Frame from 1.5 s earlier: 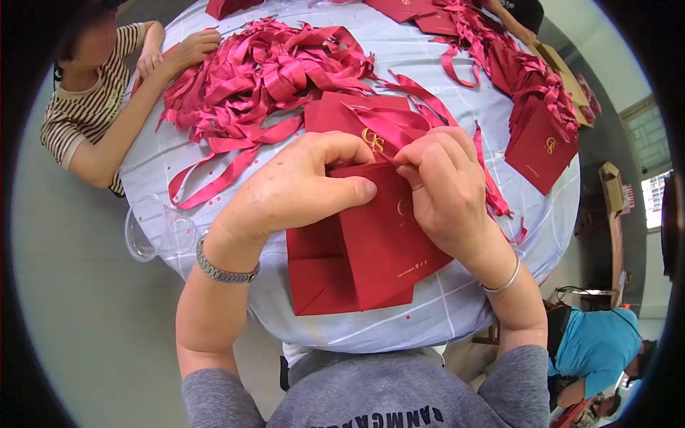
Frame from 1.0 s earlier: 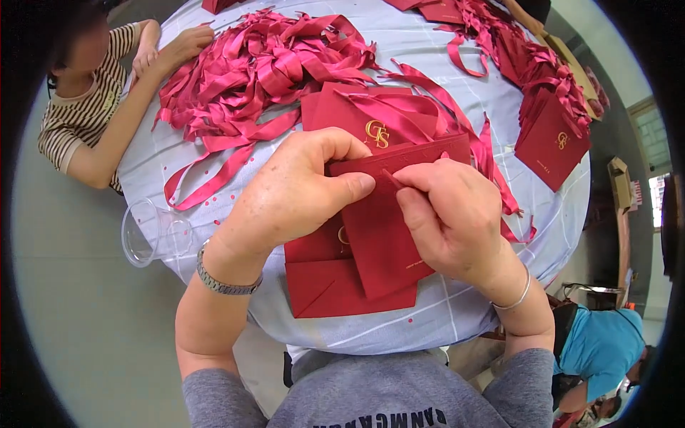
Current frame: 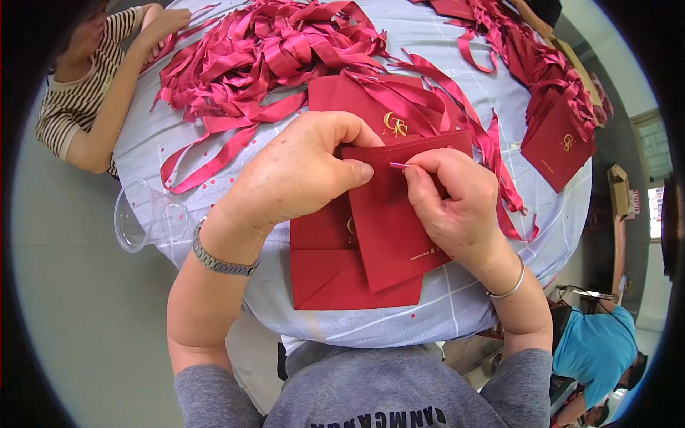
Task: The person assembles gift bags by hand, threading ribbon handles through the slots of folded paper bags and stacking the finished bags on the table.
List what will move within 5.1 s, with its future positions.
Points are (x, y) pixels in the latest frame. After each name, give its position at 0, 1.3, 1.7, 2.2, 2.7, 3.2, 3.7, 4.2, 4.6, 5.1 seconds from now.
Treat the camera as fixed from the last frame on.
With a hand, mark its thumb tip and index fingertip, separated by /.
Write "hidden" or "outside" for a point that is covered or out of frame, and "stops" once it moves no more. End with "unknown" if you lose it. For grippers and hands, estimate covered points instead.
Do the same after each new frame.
red paper gift bag with gold logo: (402, 212) (407, 219) (410, 208) (411, 194) (412, 192) (410, 191) (403, 192) (390, 192) stops
pink satin ribbon: (401, 166) (398, 182) (396, 187) (460, 189) (443, 155) (442, 191) (448, 190) (430, 189) (360, 170) (360, 153)
left hand: (368, 169)/(372, 153) (375, 161)/(389, 155) (356, 169)/(365, 158) (344, 162)/(352, 157) (342, 163)/(351, 158) (339, 164)/(346, 159) (336, 162)/(343, 158) (326, 156)/(336, 150) (294, 121)/(296, 116) (266, 92)/(264, 84)
right hand: (407, 171)/(416, 174) (396, 193)/(406, 171) (385, 207)/(390, 159) (470, 177)/(468, 157) (469, 144)/(443, 139) (449, 167)/(436, 149) (455, 195)/(451, 169) (412, 248)/(384, 219) stops

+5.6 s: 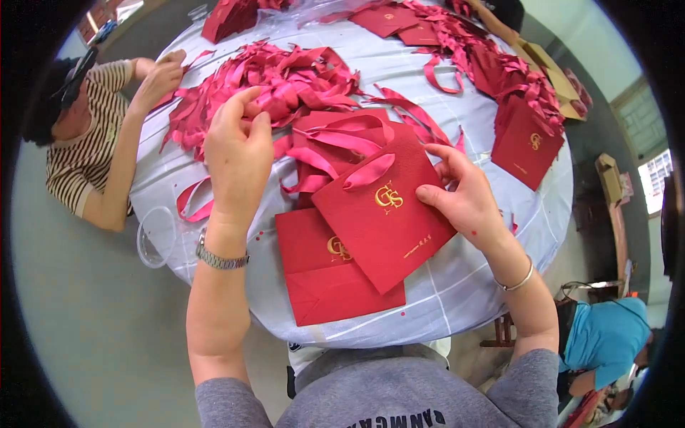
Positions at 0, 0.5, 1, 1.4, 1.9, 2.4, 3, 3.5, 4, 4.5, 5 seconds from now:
red paper gift bag with gold logo: (387, 208) (558, 132) (533, 160) stops
red paper gift bag with gold logo: (338, 264) (338, 264) (338, 264) (338, 264) (346, 255) (353, 260) stops
pink satin ribbon: (367, 171) (581, 101) (545, 133) hidden hidden hidden hidden hidden hidden hidden hidden
pink satin ribbon: hidden hidden hidden (461, 145) (458, 214) (391, 209) (384, 213) (380, 210) (379, 211) (371, 213) (370, 209)
left hand: (262, 115)/(258, 94) (259, 120)/(259, 102) (294, 140)/(302, 129) (336, 213)/(337, 193) (347, 213)/(345, 196) (361, 213)/(365, 200) (358, 216)/(365, 205) (350, 215)/(357, 204) (353, 217)/(355, 205) (343, 211)/(356, 200) (348, 213)/(361, 200)
right hand: (421, 191)/(425, 155) (582, 150)/(581, 137) (563, 176)/(570, 168) (456, 120)/(469, 137) (443, 162)/(442, 156) (391, 219)/(392, 209) (393, 223)/(389, 217) (387, 216)/(386, 209) (384, 221)/(383, 211) (379, 219)/(379, 214) (379, 211)/(374, 193)

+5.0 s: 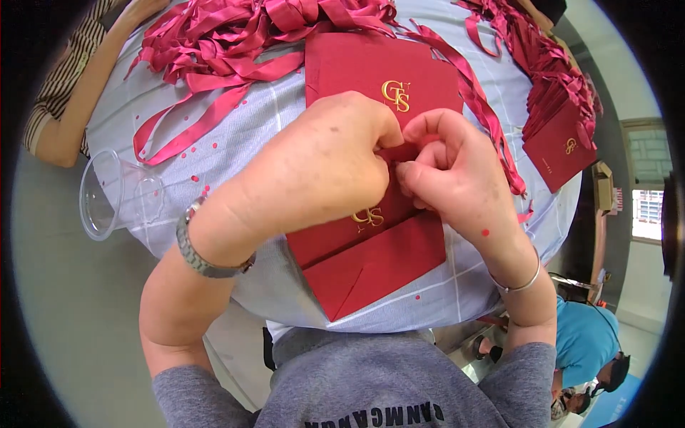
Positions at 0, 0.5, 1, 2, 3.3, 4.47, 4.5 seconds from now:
red paper gift bag with gold logo: (367, 228) (369, 234) (383, 235) (380, 234) (395, 185) (404, 204) (403, 203)
pink satin ribbon: (398, 164) (406, 163) (416, 163) (371, 121) (491, 184) (423, 145) (422, 145)
left hand: (371, 164)/(387, 149) (380, 160)/(400, 147) (384, 147)/(400, 142) (303, 72)/(304, 67) (335, 121)/(329, 122) (360, 155)/(359, 141) (361, 156)/(360, 143)
right hand: (411, 168)/(404, 143) (408, 166)/(402, 131) (413, 186)/(427, 160) (418, 193)/(423, 158) (535, 279)/(546, 234) (387, 186)/(398, 171) (384, 186)/(397, 174)

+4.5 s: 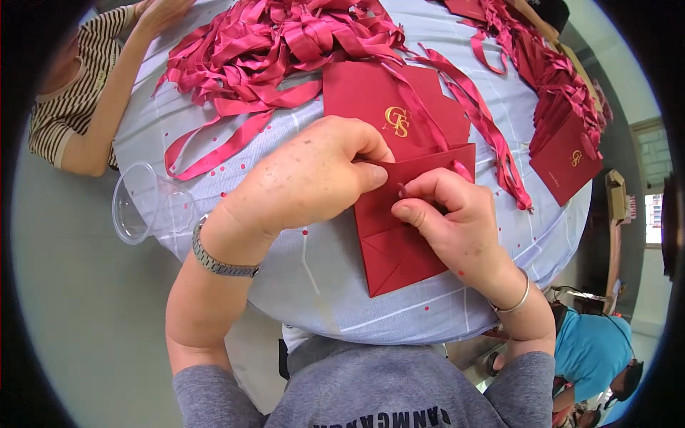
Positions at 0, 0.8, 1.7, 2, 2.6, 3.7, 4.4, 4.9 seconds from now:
red paper gift bag with gold logo: (411, 219) (413, 222) (410, 235) (412, 231) (425, 229) (421, 225) (420, 226) (430, 237)
pink satin ribbon: (428, 166) (429, 136) (430, 151) (445, 166) (458, 220) (463, 227) (406, 189) (425, 191)
left hand: (373, 177)/(373, 165) (380, 180)/(384, 169) (380, 178)/(385, 177) (371, 190)/(376, 184) (376, 181)/(379, 177) (369, 178)/(371, 173) (301, 69)/(296, 65) (344, 128)/(352, 109)
right hand: (394, 204)/(406, 193) (403, 194)/(418, 191) (384, 214)/(409, 191) (387, 218)/(400, 182) (458, 267)/(467, 251) (389, 316)/(380, 279) (390, 319)/(379, 283) (454, 250)/(482, 205)

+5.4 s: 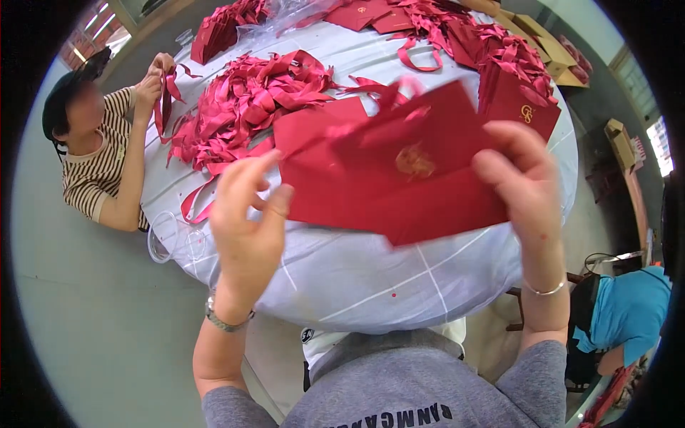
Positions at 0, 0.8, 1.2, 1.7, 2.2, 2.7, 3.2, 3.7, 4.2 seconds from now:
red paper gift bag with gold logo: (417, 171) (352, 195) (354, 203) (354, 206) (350, 213) (350, 224) stops
pink satin ribbon: (391, 102) (329, 128) stops
pink satin ribbon: hidden hidden (423, 117) (423, 118) (414, 113) (360, 172) (357, 175) stops
left hand: (288, 193)/(283, 158) (323, 187)/(308, 162) (318, 177)/(312, 154) (334, 168)/(321, 155) (333, 172)/(335, 159) (338, 187)/(347, 176) (337, 191)/(340, 176) (338, 190)/(338, 172) (332, 187)/(334, 175)
right hand: (477, 157)/(475, 131) (376, 219)/(377, 192) (409, 109)/(412, 105) (385, 96)/(387, 81) (406, 106)/(403, 102) (369, 180)/(367, 171) (364, 177)/(365, 174) stops

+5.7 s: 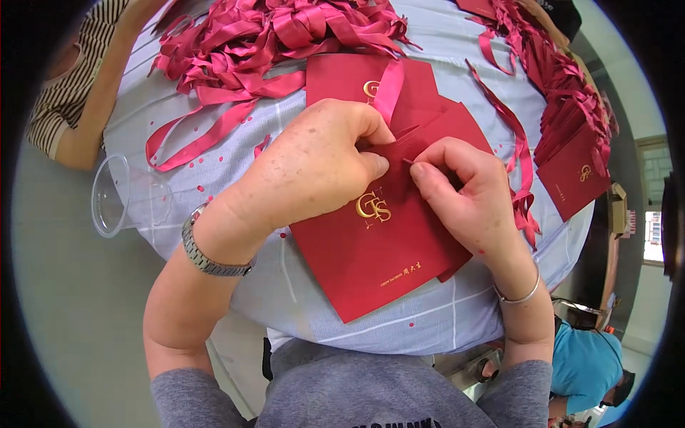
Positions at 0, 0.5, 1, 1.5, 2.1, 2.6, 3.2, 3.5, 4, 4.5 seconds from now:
red paper gift bag with gold logo: (375, 227) (376, 229) (379, 225) (376, 226) (380, 235) (371, 245) (373, 251) (373, 247) (384, 231) (390, 186)
pink satin ribbon: (410, 163) (403, 163) (403, 168) (401, 159) (402, 166) (403, 178) (376, 149) (367, 141) (418, 163) (476, 178)
left hand: (377, 165)/(377, 151) (374, 163)/(375, 146) (371, 162)/(372, 145) (376, 163)/(379, 147) (379, 166)/(396, 154) (372, 165)/(387, 164) (337, 112)/(341, 107) (307, 92)/(311, 83) (329, 182)/(334, 162) (325, 135)/(323, 125)
right hand: (416, 170)/(420, 168) (412, 170)/(418, 170) (412, 172)/(417, 173) (409, 163)/(416, 166) (412, 178)/(416, 166) (406, 191)/(410, 157) (405, 200)/(419, 168) (406, 197)/(422, 167) (422, 184)/(438, 150) (527, 241)/(523, 203)

